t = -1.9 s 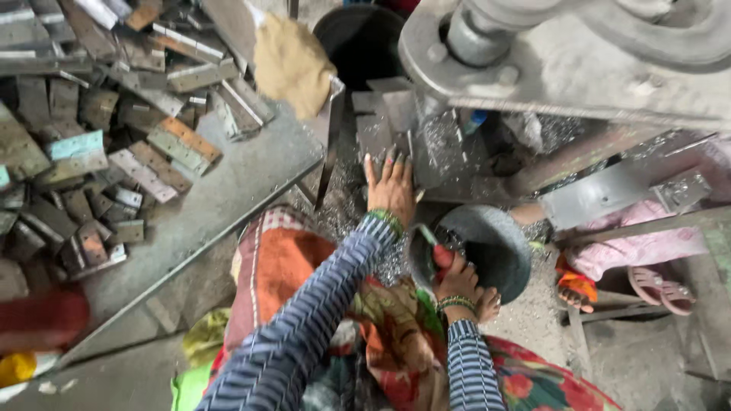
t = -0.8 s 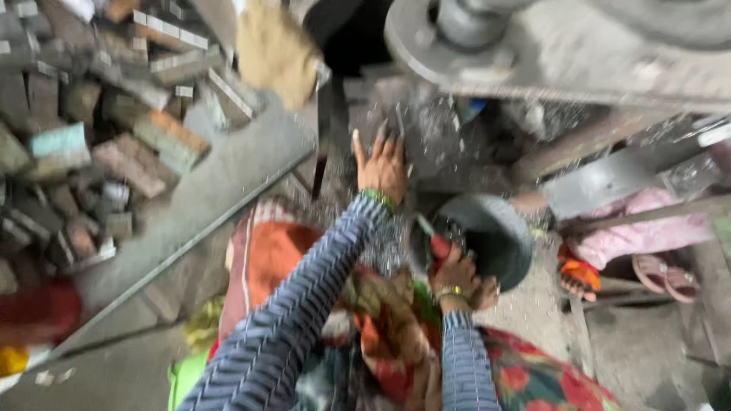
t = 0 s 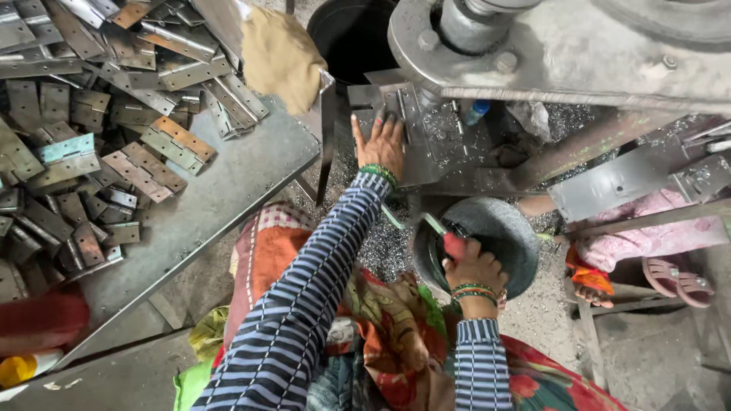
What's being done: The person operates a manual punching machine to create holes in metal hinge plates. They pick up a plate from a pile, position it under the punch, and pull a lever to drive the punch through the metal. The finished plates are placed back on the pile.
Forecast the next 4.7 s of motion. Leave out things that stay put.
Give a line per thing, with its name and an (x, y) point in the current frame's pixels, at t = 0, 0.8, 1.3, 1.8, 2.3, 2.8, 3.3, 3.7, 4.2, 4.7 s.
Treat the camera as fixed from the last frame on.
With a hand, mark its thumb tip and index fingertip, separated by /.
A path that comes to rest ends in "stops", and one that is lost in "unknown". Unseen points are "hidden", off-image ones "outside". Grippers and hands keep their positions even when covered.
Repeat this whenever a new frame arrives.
grey steel hinge: (395, 113) (392, 108) (396, 128) (413, 166) (406, 162) (400, 151) (397, 133) (398, 121) (399, 114) (397, 106)
left hand: (393, 142)/(399, 118) (385, 131)/(393, 104) (414, 163)/(397, 125) (403, 161)/(395, 162) (426, 194)/(413, 155) (417, 184)/(399, 151) (413, 167)/(399, 137) (401, 157)/(400, 128) (392, 147)/(399, 118) (392, 145)/(396, 131)
right hand: (446, 263)/(473, 245) (434, 269)/(460, 247) (446, 256)/(471, 239) (441, 255)/(465, 239) (442, 260)/(469, 237) (429, 267)/(459, 248) (436, 262)/(458, 241) (448, 260)/(474, 242) (445, 262)/(473, 245) (428, 275)/(457, 245)

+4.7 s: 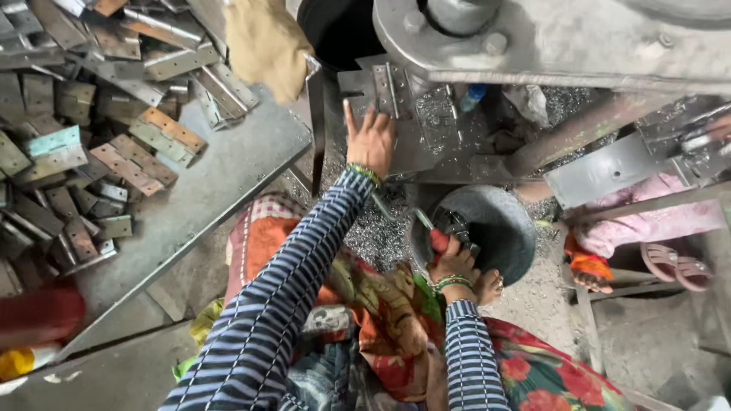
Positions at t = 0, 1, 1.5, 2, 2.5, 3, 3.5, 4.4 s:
bent metal lever with red grip: (439, 240) (455, 237) (456, 240) (449, 234) (444, 234) (451, 233) (447, 239) (450, 232)
pinkish copper-toned hinge: (134, 166) (131, 155) (169, 160) (184, 170) (349, 142) (400, 140) (401, 133) (394, 118)
orange and pale green hinge: (167, 136) (175, 132) (219, 172) (210, 180) (152, 165) stops
brownish steel hinge: hidden hidden hidden (178, 215) (163, 201) stops
left hand: (386, 133)/(390, 118) (196, 127)/(138, 106) (216, 160)/(195, 136) (189, 163)/(163, 139) (347, 149)/(352, 131) (417, 171)/(405, 144) (424, 169)/(405, 139) (414, 151)/(398, 124)
right hand: (425, 263)/(454, 232) (447, 257)/(471, 232) (448, 259)/(472, 234) (441, 254)/(464, 230) (440, 255)/(463, 229) (441, 252)/(470, 230) (440, 259)/(466, 229) (445, 254)/(470, 233)

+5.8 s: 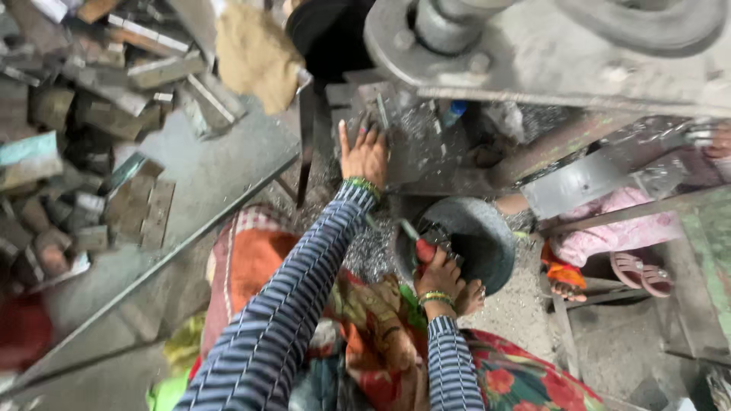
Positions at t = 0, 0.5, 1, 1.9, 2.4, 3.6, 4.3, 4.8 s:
bent metal lever with red grip: (424, 250) (424, 250) (431, 237) (430, 240) (430, 243) (425, 248) stops
pinkish copper-toned hinge: (378, 118) (373, 102) (388, 161) (388, 158) (393, 165) (383, 146) (379, 132) (379, 133)
left hand: (382, 148)/(382, 130) (370, 132)/(377, 109) (391, 203)/(384, 161) (405, 193)/(391, 155) (413, 187)/(387, 152) (389, 180)/(384, 150) (388, 168)/(380, 141) (382, 169)/(378, 143)
right hand: (416, 266)/(440, 244) (414, 271)/(439, 245) (429, 256)/(451, 239) (424, 260)/(450, 236) (423, 266)/(448, 241) (413, 271)/(441, 242) (417, 269)/(443, 244) (411, 271)/(439, 246)

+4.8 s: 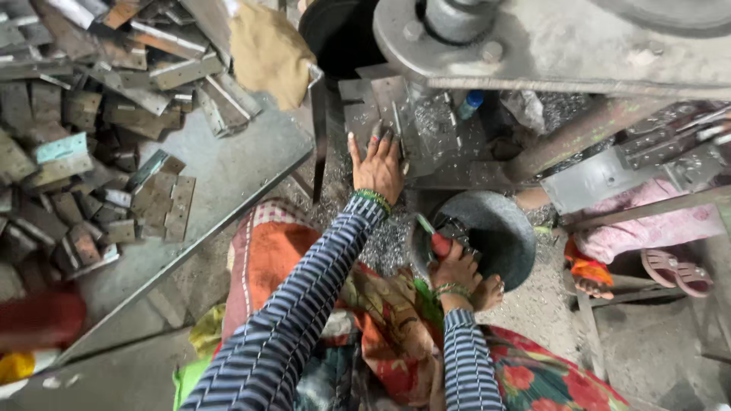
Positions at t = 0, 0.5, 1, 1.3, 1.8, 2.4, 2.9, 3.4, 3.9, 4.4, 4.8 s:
bent metal lever with red grip: (439, 244) (438, 246) (448, 236) (441, 245) (440, 247) (445, 241) (447, 239) (444, 241) (441, 241) (451, 230) (444, 242)
pinkish copper-toned hinge: (393, 128) (394, 115) (392, 104) (389, 102) (388, 101) (379, 64) hidden hidden hidden hidden hidden
brownish steel hinge: (164, 205) (164, 205) (164, 205) (164, 205) (164, 205) (164, 205) (170, 204) (220, 177) (408, 161) (406, 152) (401, 143)
left hand: (396, 164)/(392, 137) (389, 144)/(394, 121) (382, 127)/(392, 101) (383, 131)/(390, 105) (387, 134)/(387, 118) (408, 135)/(399, 101) (214, 196)/(164, 179) (225, 185)/(210, 176) (380, 164)/(399, 151) (424, 178)/(400, 145) (421, 170)/(399, 137)
right hand: (427, 267)/(455, 242) (431, 268)/(457, 235) (447, 257)/(469, 236) (431, 271)/(461, 239) (432, 272)/(459, 236) (440, 263)/(463, 241) (442, 257)/(464, 235) (440, 260)/(463, 241) (439, 260)/(464, 238) (448, 253)/(474, 236) (437, 263)/(466, 238)

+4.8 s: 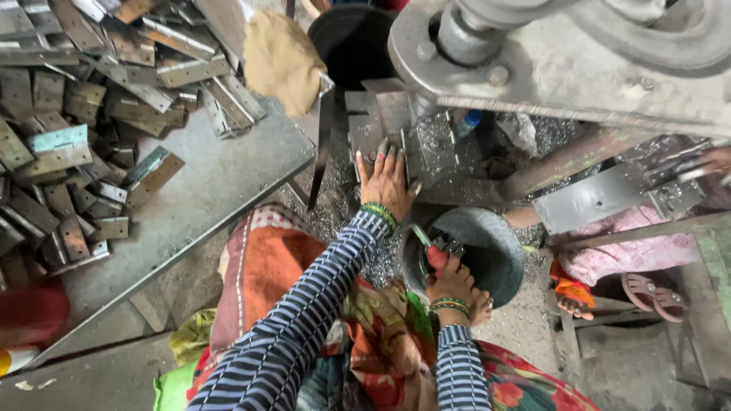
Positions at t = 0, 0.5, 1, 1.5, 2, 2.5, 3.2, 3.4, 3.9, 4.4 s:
bent metal lever with red grip: (435, 256) (431, 257) (434, 257) (442, 247) (443, 243) (440, 251) (440, 248) (437, 249) (431, 251) (439, 245)
brownish steel hinge: (401, 155) (399, 152) (395, 144) (393, 144) (395, 134) (393, 123) (393, 129) (403, 180) (398, 141) (392, 156)
left hand: (418, 183)/(399, 150) (411, 189)/(395, 157) (403, 179)/(392, 149) (394, 179)/(394, 150) (405, 165)/(393, 140) (386, 151)/(393, 123) (404, 160)/(392, 126) (405, 217)/(397, 175) (407, 152)/(393, 132) (406, 188)/(393, 153)
right hand: (428, 276)/(458, 253) (424, 273)/(447, 250) (428, 275)/(455, 253) (436, 269)/(462, 254) (440, 265)/(465, 248) (435, 270)/(462, 249) (435, 266)/(459, 246) (430, 267)/(456, 250) (425, 265)/(449, 247) (433, 261)/(458, 244)

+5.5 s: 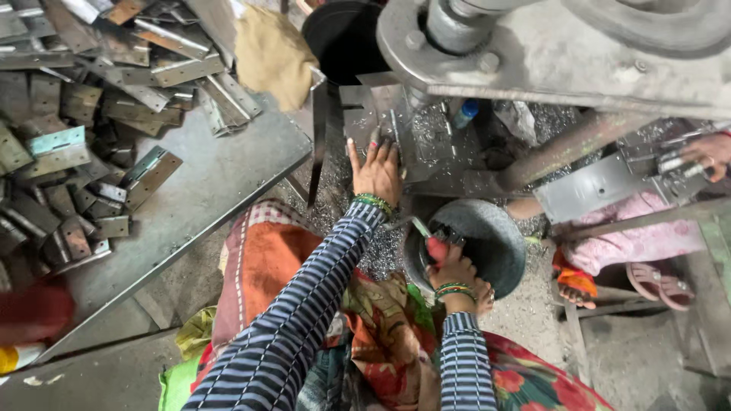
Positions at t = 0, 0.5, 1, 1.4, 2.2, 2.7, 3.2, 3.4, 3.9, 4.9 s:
orange and pale green hinge: (150, 176) (150, 176) (150, 176) (150, 176) (152, 171) (162, 175) (170, 182) (207, 188) (205, 195) (389, 151)
brownish steel hinge: (391, 137) (391, 124) (384, 107) (386, 101) hidden hidden hidden hidden hidden hidden
left hand: (396, 165)/(393, 141) (394, 152)/(392, 131) (383, 123)/(387, 107) (398, 148)/(395, 119) (155, 163)/(149, 156) (190, 174)/(178, 164) (205, 173)/(194, 161) (231, 199)/(229, 185) (214, 185)/(189, 157) (395, 192)/(406, 163)

